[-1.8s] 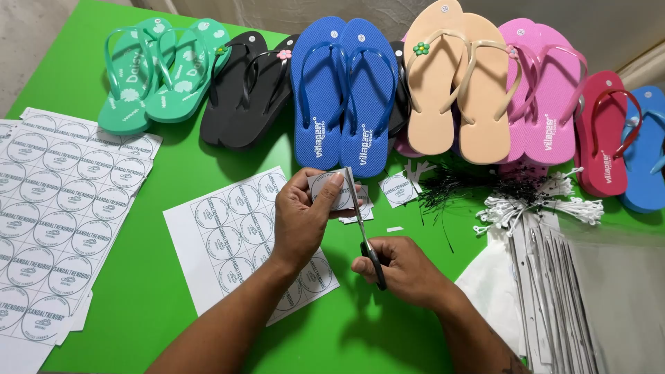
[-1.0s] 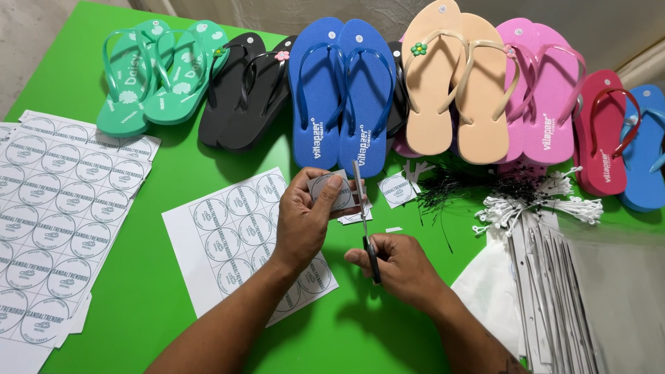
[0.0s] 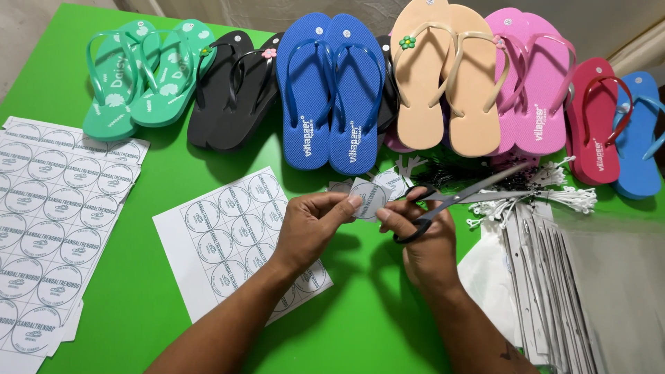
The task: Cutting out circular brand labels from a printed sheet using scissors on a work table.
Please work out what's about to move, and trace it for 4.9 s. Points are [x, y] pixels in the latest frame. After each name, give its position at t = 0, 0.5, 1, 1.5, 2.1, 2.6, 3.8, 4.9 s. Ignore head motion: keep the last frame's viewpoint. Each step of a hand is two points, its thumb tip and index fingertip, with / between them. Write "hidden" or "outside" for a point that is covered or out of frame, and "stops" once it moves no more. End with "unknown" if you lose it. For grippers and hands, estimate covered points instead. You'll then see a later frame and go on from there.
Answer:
black-handled scissors: [447, 202] [447, 202] [443, 201] [436, 195] [425, 190] [372, 205] [386, 197] [392, 190]
single cut-out paper label: [369, 198] [350, 180] [365, 197] [345, 198] [343, 203] [346, 207] [343, 209] [345, 204]
small stack of cut labels: [341, 189] [341, 189] [341, 189] [341, 189] [346, 209] stops
left hand: [361, 196]/[365, 197] [357, 194]/[349, 198] [353, 196]/[347, 202] [334, 193]/[335, 206] [322, 193]/[326, 223] [317, 210]/[329, 189] [318, 205]/[325, 188] [329, 216]/[329, 182]
right hand: [382, 210]/[408, 197] [384, 202]/[409, 192] [382, 203]/[409, 192] [385, 197]/[409, 193] [375, 201]/[387, 197] [357, 229]/[395, 199] [360, 225]/[389, 197] [373, 214]/[391, 196]

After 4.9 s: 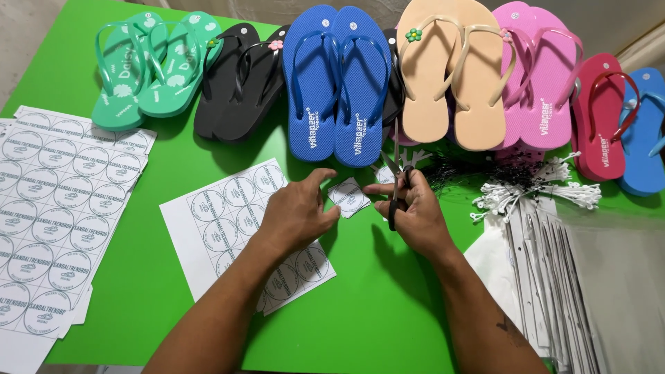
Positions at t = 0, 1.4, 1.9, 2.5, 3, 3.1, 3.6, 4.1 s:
black-handled scissors: [396, 182] [388, 181] [381, 186] [385, 181] [361, 196] [357, 195] [370, 188] [453, 176]
left hand: [333, 208]/[333, 174] [328, 206]/[329, 178] [328, 191]/[324, 188] [324, 187]/[336, 180] [376, 201]/[359, 216] [372, 200]/[355, 220] [345, 200]/[354, 198] [286, 196]/[250, 170]
right hand: [376, 206]/[395, 189] [377, 212]/[396, 190] [372, 216]/[385, 190] [361, 201]/[396, 183] [355, 226]/[377, 203] [355, 230]/[375, 202] [371, 220]/[386, 205] [427, 177]/[409, 185]

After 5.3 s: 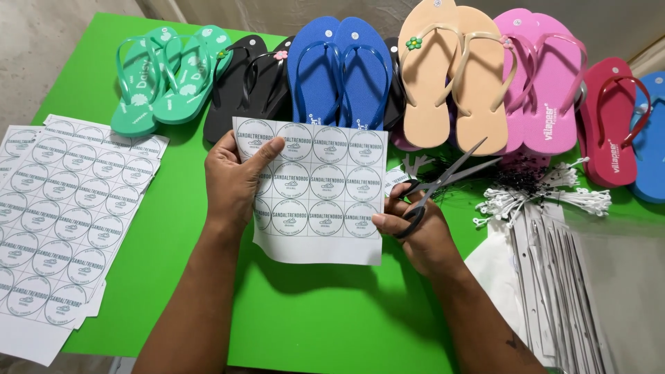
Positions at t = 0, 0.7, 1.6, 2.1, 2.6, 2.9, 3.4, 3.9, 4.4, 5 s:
black-handled scissors: [436, 185] [455, 186] [451, 190] [439, 188] [371, 235] [372, 229] [371, 228] stops
partly cut sheet of round labels: [315, 191] [355, 137] [332, 121] [315, 131] [282, 121] [302, 134] [306, 136] [309, 137] [304, 135] [302, 135]
left hand: [284, 135]/[267, 139] [322, 155]/[322, 151] [341, 172]/[336, 174] [342, 180]/[345, 194] [315, 160]/[316, 154] [341, 176]/[346, 186] [343, 179]/[348, 186] [344, 180]/[348, 182] [341, 177]/[349, 187] [338, 176]/[343, 181]
right hand: [377, 217]/[394, 197] [402, 190]/[429, 186] [395, 194]/[420, 186] [398, 195]/[401, 191] [368, 261]/[369, 295] [361, 250]/[364, 281] [360, 247]/[364, 281] [358, 245]/[366, 283] [354, 243]/[370, 285] [352, 242]/[369, 286]

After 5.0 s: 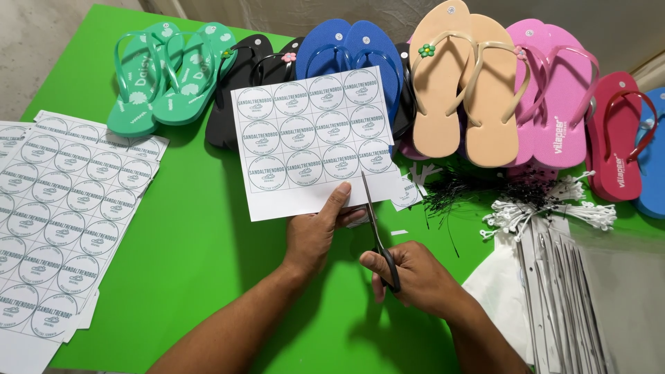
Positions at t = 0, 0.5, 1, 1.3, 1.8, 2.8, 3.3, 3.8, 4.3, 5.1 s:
partly cut sheet of round labels: [316, 143] [315, 145] [317, 151] [316, 151] [314, 151] [322, 158] [322, 157] [333, 160] [333, 164] [332, 166]
left hand: [349, 186]/[353, 190] [346, 184]/[349, 185] [352, 189]/[355, 189] [350, 188]/[351, 190] [351, 188]/[355, 186] [358, 195]/[361, 201] [356, 194]/[362, 205] [362, 199]/[364, 215] [363, 204]/[369, 217] [363, 202]/[366, 207]
right hand: [361, 255]/[377, 300] [355, 260]/[375, 301] [358, 258]/[375, 296] [358, 258]/[374, 298] [357, 258]/[376, 298] [360, 252]/[375, 292] [359, 253]/[377, 295] [366, 248]/[378, 287] [367, 246]/[377, 286] [365, 245]/[382, 291]

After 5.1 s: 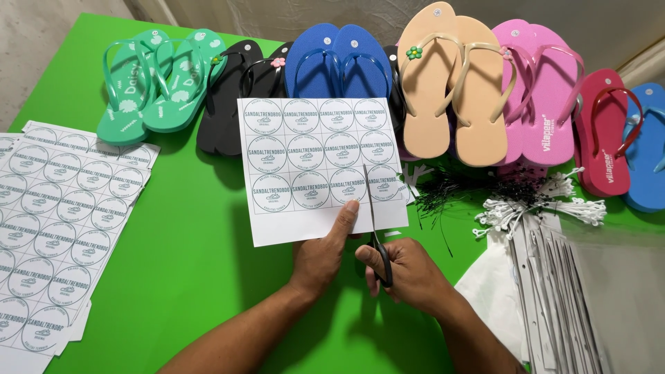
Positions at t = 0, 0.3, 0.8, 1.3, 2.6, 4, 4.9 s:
black-handled scissors: [374, 229] [375, 229] [381, 226] [379, 226] [380, 222] [403, 215] [401, 214]
partly cut sheet of round labels: [322, 169] [326, 169] [331, 173] [331, 173] [331, 170] [358, 174] [356, 175]
left hand: [354, 205]/[357, 209] [354, 206]/[354, 198] [360, 213]/[361, 209] [359, 214]/[361, 212] [358, 212]/[360, 206] [381, 235]/[378, 226] [381, 232]/[383, 229]
right hand: [357, 248]/[375, 293] [359, 247]/[374, 289] [364, 245]/[377, 286] [363, 245]/[378, 288] [368, 245]/[374, 285] [389, 234]/[392, 274] [384, 234]/[391, 275]

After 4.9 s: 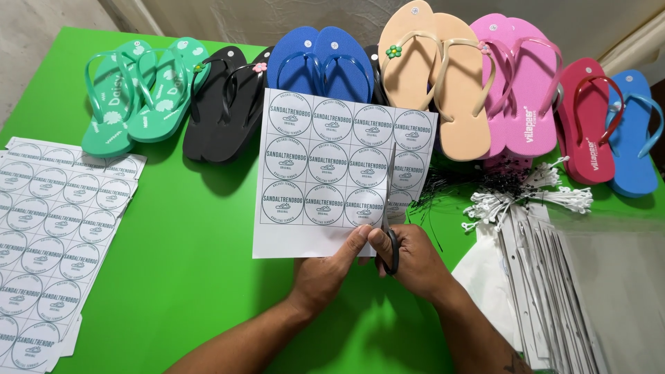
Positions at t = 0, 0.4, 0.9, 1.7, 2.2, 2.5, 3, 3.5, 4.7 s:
black-handled scissors: [387, 211] [386, 211] [386, 210] [385, 210] [385, 210] [402, 200] [388, 206] [377, 210] [377, 210]
partly cut sheet of round labels: [340, 175] [339, 175] [338, 177] [337, 177] [335, 177] [356, 167] [344, 170] [325, 185] [324, 188]
left hand: [367, 230]/[370, 227] [365, 232]/[370, 225] [363, 231]/[371, 230] [358, 234]/[369, 229] [361, 229]/[368, 226] [325, 224]/[329, 197] [264, 154]/[296, 155] [309, 166]/[293, 184] [309, 169]/[301, 181]
right hand: [369, 232]/[380, 272] [368, 230]/[383, 269] [367, 229]/[380, 271] [366, 229]/[375, 271] [365, 229]/[380, 272] [378, 225]/[392, 261] [363, 232]/[375, 255] [360, 239]/[377, 263] [361, 236]/[379, 264]

